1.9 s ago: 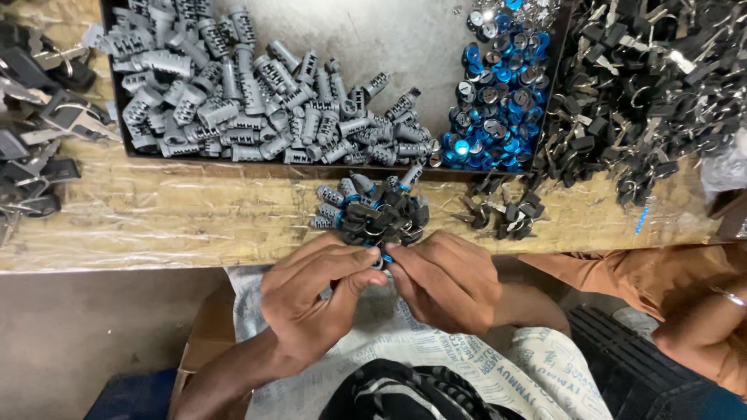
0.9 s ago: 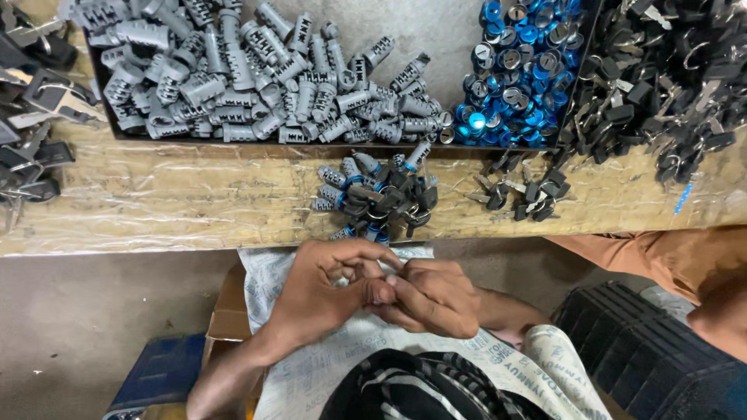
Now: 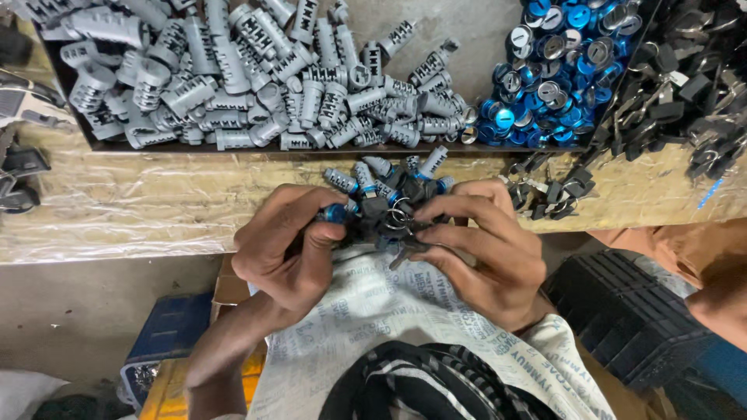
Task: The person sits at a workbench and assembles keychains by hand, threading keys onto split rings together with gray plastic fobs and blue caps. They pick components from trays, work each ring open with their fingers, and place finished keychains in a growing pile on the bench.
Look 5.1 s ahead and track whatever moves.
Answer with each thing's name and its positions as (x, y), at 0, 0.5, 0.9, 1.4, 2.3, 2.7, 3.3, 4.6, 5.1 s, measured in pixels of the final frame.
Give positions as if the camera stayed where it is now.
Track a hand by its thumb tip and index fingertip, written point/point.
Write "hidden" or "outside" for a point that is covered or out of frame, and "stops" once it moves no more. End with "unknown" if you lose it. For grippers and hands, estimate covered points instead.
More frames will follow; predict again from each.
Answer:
gray slotted cylinder with blue cap: (334, 213) (343, 204) (346, 216) (355, 186) (350, 182) stops
black-headed keys on a ring: (405, 231) (384, 225) (388, 226) (391, 199) stops
tiny metal shutter piece: hidden hidden hidden hidden hidden (401, 238) (334, 196) hidden hidden
left hand: (340, 212)/(335, 196) (359, 217)/(357, 196) (345, 226)/(350, 216) (370, 212)/(369, 188) (353, 203)/(356, 196) (384, 240)/(393, 230) (324, 206)/(326, 191) (278, 180)/(280, 178) (360, 218)/(368, 216)
right hand: (424, 257)/(429, 234) (405, 230)/(408, 211) (394, 231)/(393, 222) (440, 176)/(430, 155) outside (429, 259)/(414, 231) outside outside (469, 205)/(462, 198)

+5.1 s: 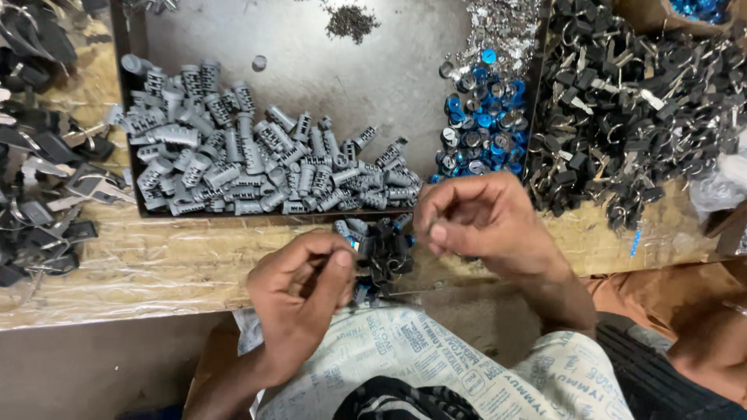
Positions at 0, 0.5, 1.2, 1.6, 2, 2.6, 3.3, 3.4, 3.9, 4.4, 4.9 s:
gray slotted cylinder: (364, 138) (364, 138) (364, 138) (364, 138) (364, 138) (364, 138) (364, 138) (364, 138) (356, 140) (375, 250) (395, 262)
tiny metal shutter piece: hidden (408, 255) hidden hidden hidden (355, 273) (341, 269) (335, 261) (294, 253) (354, 256) (383, 262)
left hand: (345, 258)/(351, 256) (400, 256)/(400, 253) (369, 267)/(364, 265) (262, 246)/(260, 245) (252, 240)/(250, 238) (341, 273)/(355, 272) (336, 273)/(342, 266) (330, 271)/(335, 262) (283, 256)/(290, 257) (339, 258)/(352, 267) (374, 264)/(379, 272)
right hand: (434, 235)/(429, 232) (430, 250)/(414, 255) (411, 240)/(406, 220) (255, 12)/(258, 5) (238, 10)/outside (355, 275)/(369, 269) (353, 279)/(346, 271) (348, 272)/(343, 261) (364, 139)/(349, 109) (372, 249)/(377, 226) (393, 269)/(403, 245)

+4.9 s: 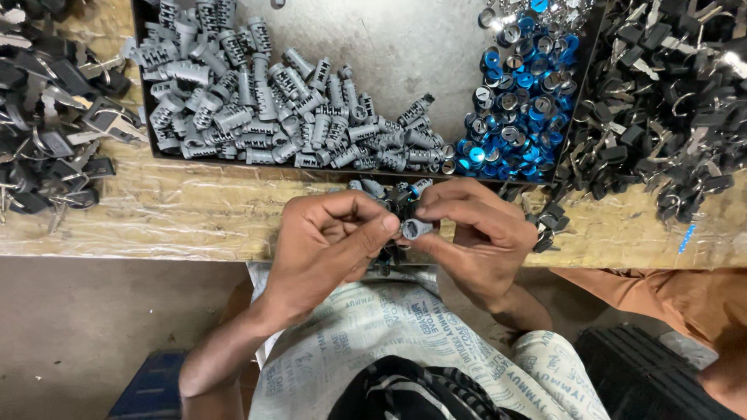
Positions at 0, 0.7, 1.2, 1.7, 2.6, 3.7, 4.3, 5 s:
gray slotted cylinder: (414, 229) (410, 230) (402, 212) (399, 215) (307, 207) (386, 273) (382, 318) (361, 292)
blue metal cap: hidden hidden hidden hidden hidden (398, 269) (388, 318) (378, 288)
tiny metal shutter piece: (399, 224) (403, 225) (393, 205) hidden hidden hidden hidden hidden
left hand: (388, 225)/(393, 235) (398, 226)/(391, 232) (383, 205)/(379, 217) (384, 211)/(382, 205) (292, 204)/(289, 186) (366, 280)/(377, 267) (379, 324)/(371, 319) (387, 297)/(397, 282)
right hand: (410, 235)/(423, 209) (412, 237)/(426, 214) (399, 228)/(417, 197) (398, 219)/(415, 197) (482, 49)/(483, 26) (403, 270)/(407, 258) (396, 328)/(391, 309) (379, 292)/(385, 282)

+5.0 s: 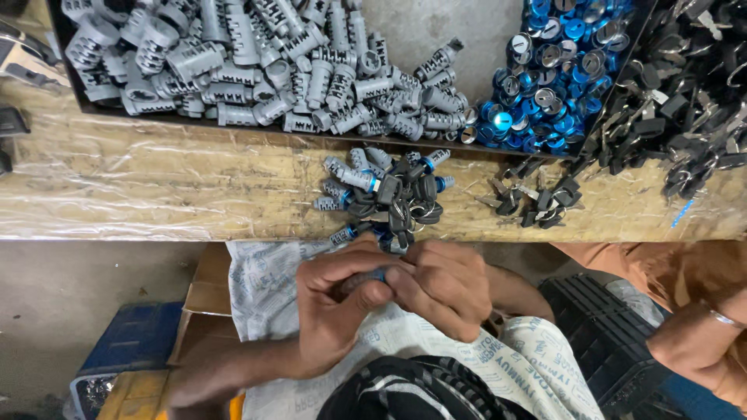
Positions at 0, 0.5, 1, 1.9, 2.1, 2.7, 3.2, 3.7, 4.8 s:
gray slotted cylinder: (366, 279) (333, 218) (338, 209) (354, 202) (351, 196) (343, 188) (401, 143) stops
blue metal cap: (384, 274) (340, 218) (348, 206) (362, 202) (357, 195) (358, 187) (404, 163) stops
black-headed keys on a ring: hidden (413, 220) (398, 204) (375, 213) (369, 212) (398, 187) stops
black-headed keys on a ring: hidden hidden hidden hidden hidden (400, 224) (415, 229) (419, 234) hidden
left hand: (396, 287)/(407, 269) (349, 219)/(342, 197) (358, 212)/(354, 190) (359, 203)/(360, 181) (357, 199)/(358, 180) (346, 199)/(304, 161) (401, 247)/(385, 223) (396, 244)/(382, 227) (332, 211)/(277, 171)
right hand: (385, 278)/(394, 269) (409, 230)/(410, 217) (406, 182)/(417, 176) (392, 188)/(394, 179) (376, 182)/(379, 165) (417, 248)/(451, 197) (427, 232)/(443, 204) (450, 212)/(431, 205) (566, 8)/outside

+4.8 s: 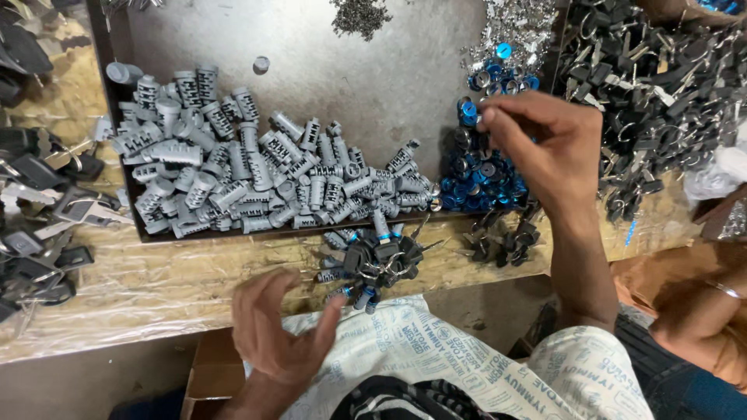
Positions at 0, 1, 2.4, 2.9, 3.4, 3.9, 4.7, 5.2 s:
tiny metal shutter piece: (481, 118) (404, 302) (351, 274) (403, 295) (397, 297) (386, 279) (302, 246) (340, 267)
left hand: (342, 288)/(294, 262) (343, 316)/(316, 293) (341, 272)/(347, 276) (392, 295)/(394, 299) (389, 303)/(386, 304) (379, 290)/(377, 290) (296, 248)/(298, 251) (275, 265)/(283, 266)
right hand: (491, 117)/(487, 108) (409, 303)/(405, 295) (416, 200)/(411, 202) (412, 293)/(409, 288) (402, 298)/(404, 292) (395, 281)/(396, 272) outside (319, 177)/(301, 154)

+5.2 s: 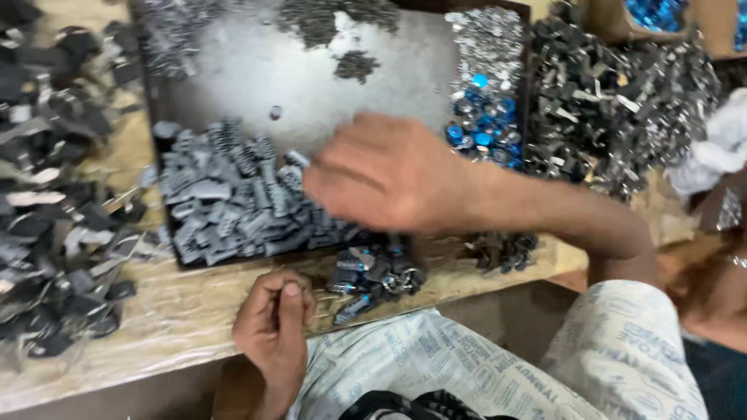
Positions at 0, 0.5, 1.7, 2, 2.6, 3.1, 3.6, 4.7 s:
gray slotted cylinder: hidden hidden hidden hidden hidden (164, 117) (399, 240) (415, 285)
tiny metal shutter piece: (355, 280) (394, 297) (376, 287) (368, 299) (298, 262) (297, 264) hidden (406, 281)
left hand: (295, 285)/(303, 286) (375, 295)/(385, 288) (370, 293)/(376, 289) (365, 307)/(372, 304) (292, 265)/(294, 272) (290, 265)/(292, 270) (331, 298)/(347, 303) (404, 287)/(399, 294)
right hand: (332, 195)/(316, 176) (417, 301)/(431, 299) (380, 305)/(383, 292) (375, 314)/(372, 299) (147, 134)/(138, 100) (159, 131)/(164, 110) (410, 240)/(406, 225) (416, 296)/(428, 278)

